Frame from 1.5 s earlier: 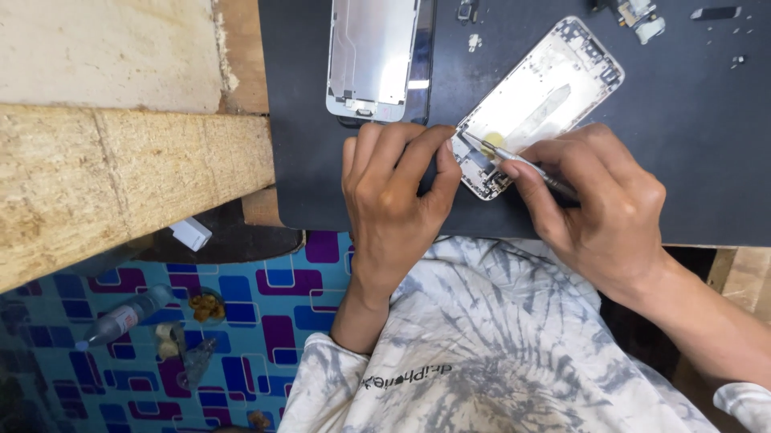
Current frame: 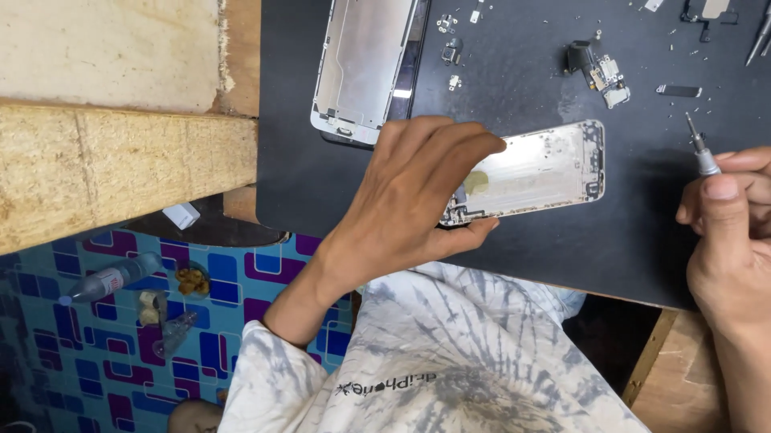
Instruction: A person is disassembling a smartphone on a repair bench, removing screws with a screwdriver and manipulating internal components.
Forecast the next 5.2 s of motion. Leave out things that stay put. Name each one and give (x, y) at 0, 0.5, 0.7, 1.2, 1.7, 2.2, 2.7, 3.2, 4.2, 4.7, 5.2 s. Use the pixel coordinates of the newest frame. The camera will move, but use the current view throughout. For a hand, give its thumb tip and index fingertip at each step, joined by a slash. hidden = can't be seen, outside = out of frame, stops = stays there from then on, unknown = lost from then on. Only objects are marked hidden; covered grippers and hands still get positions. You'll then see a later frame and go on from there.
silver phone rear housing: (520, 173) (547, 159) stops
silver screwdriver with red cap: (705, 159) (708, 165) (741, 168) (651, 201) (528, 206) (523, 207) (519, 210) (529, 188) (526, 173) (499, 84) (478, 83)
left hand: (492, 216)/(498, 142) (499, 189)/(525, 124) (505, 205)/(506, 112) (481, 216)/(458, 145) (480, 208)/(460, 143) (477, 206)/(462, 140) (478, 206)/(471, 144) (483, 206)/(470, 144) (483, 215)/(462, 144) (487, 222)/(466, 145) (482, 212)/(455, 147)
right hand: (725, 175)/(722, 164) (726, 178)/(726, 167) (756, 194)/(721, 199) (638, 203)/(644, 176) (527, 200)/(498, 173) (521, 191)/(492, 171) (524, 191)/(497, 173) (534, 178)/(498, 147) (530, 162)/(499, 127) (495, 98)/(474, 71) (485, 95)/(476, 69)

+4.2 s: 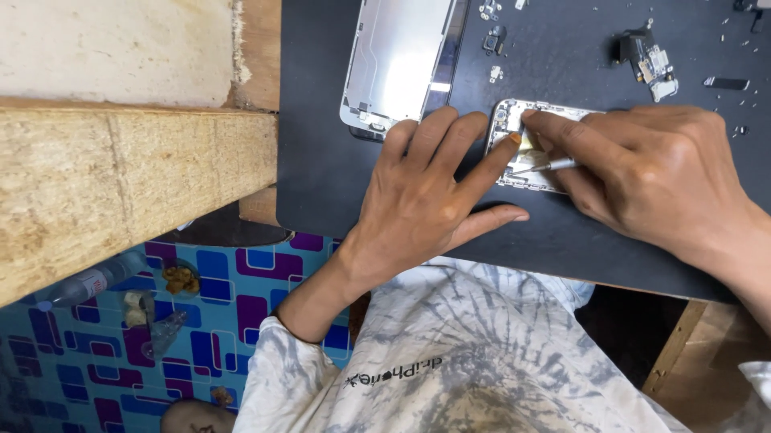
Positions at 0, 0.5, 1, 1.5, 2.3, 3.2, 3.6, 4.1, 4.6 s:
silver phone rear housing: (578, 144) (578, 144) (578, 144) (578, 144) (578, 144) (570, 162) (567, 165) (572, 158) (572, 158)
silver screwdriver with red cap: (564, 164) (543, 71) (518, 70) (504, 71) (525, 43) (550, 109) (546, 106) (655, 111) (679, 146)
left hand: (523, 208)/(506, 135) (529, 215)/(512, 136) (527, 205)/(502, 138) (523, 201)/(496, 141) (520, 199)/(493, 144) (505, 186)/(480, 162) (502, 186)/(479, 158) (513, 190)/(497, 136) (518, 192)/(493, 135)
right hand: (566, 152)/(537, 116) (536, 86)/(516, 57) (524, 83)/(517, 55) (515, 79)/(516, 56) (513, 73)/(516, 50) (528, 132)/(534, 119) (521, 127)/(528, 118) (580, 120)/(588, 109) (604, 140)/(620, 132)

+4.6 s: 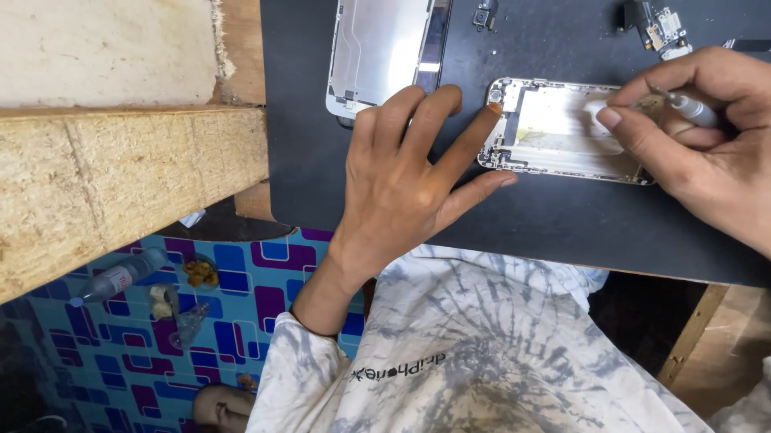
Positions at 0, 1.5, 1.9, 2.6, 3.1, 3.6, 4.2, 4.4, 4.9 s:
silver screwdriver with red cap: (696, 112) outside outside outside outside outside (627, 65) (620, 70) (610, 72)
right hand: (614, 109)/(632, 99) outside outside outside/(572, 17) outside/(574, 1) outside/(576, 4) (581, 77)/(722, 17) (568, 87)/(703, 20) (562, 85)/(694, 26)

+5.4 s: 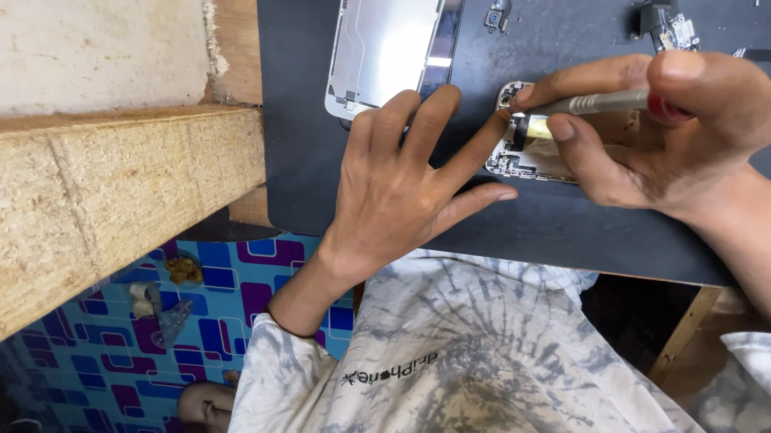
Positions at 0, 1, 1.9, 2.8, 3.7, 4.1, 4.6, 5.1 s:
silver screwdriver with red cap: (593, 103) (563, 104) (708, 50) (735, 56) (740, 40) (742, 41) (740, 47) (747, 44)
left hand: (518, 181)/(497, 110) (516, 181)/(495, 111) (514, 193)/(500, 116) (518, 199)/(496, 126) (521, 199)/(502, 113) (522, 198)/(498, 117) (521, 198)/(500, 108) (520, 198)/(504, 108)
right hand: (590, 111)/(539, 102) (526, 116)/(573, 83) (658, 46)/(636, 62) (687, 62)/(682, 54) (695, 44)/(671, 45) (690, 46)/(664, 50) (692, 44)/(674, 53) (698, 45)/(679, 51)

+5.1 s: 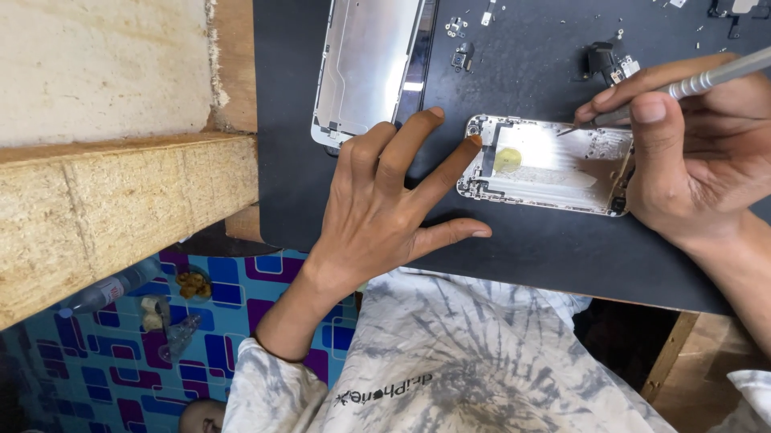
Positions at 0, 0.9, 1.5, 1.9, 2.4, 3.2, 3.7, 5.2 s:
silver screwdriver with red cap: (689, 87) outside outside outside hidden hidden hidden hidden
right hand: (645, 87)/(631, 91) outside outside outside outside outside outside (639, 101)/(654, 92)

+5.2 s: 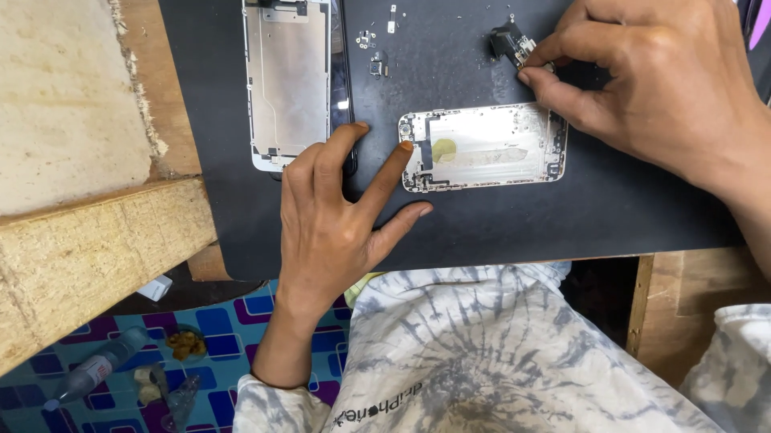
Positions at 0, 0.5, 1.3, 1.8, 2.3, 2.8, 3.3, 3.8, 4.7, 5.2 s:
black charging port flex assembly: (517, 47) (518, 47) (517, 47) (513, 48) (515, 49) (507, 43) (517, 51) (524, 57) (537, 54) hidden
right hand: (543, 73)/(552, 62) (537, 72)/(551, 56) (533, 73)/(549, 62) (548, 70)/(541, 45) (542, 55)/(545, 50) (525, 77)/(511, 55) (538, 39)/(520, 5) (542, 43)/(543, 23) (547, 35)/(549, 39) unknown

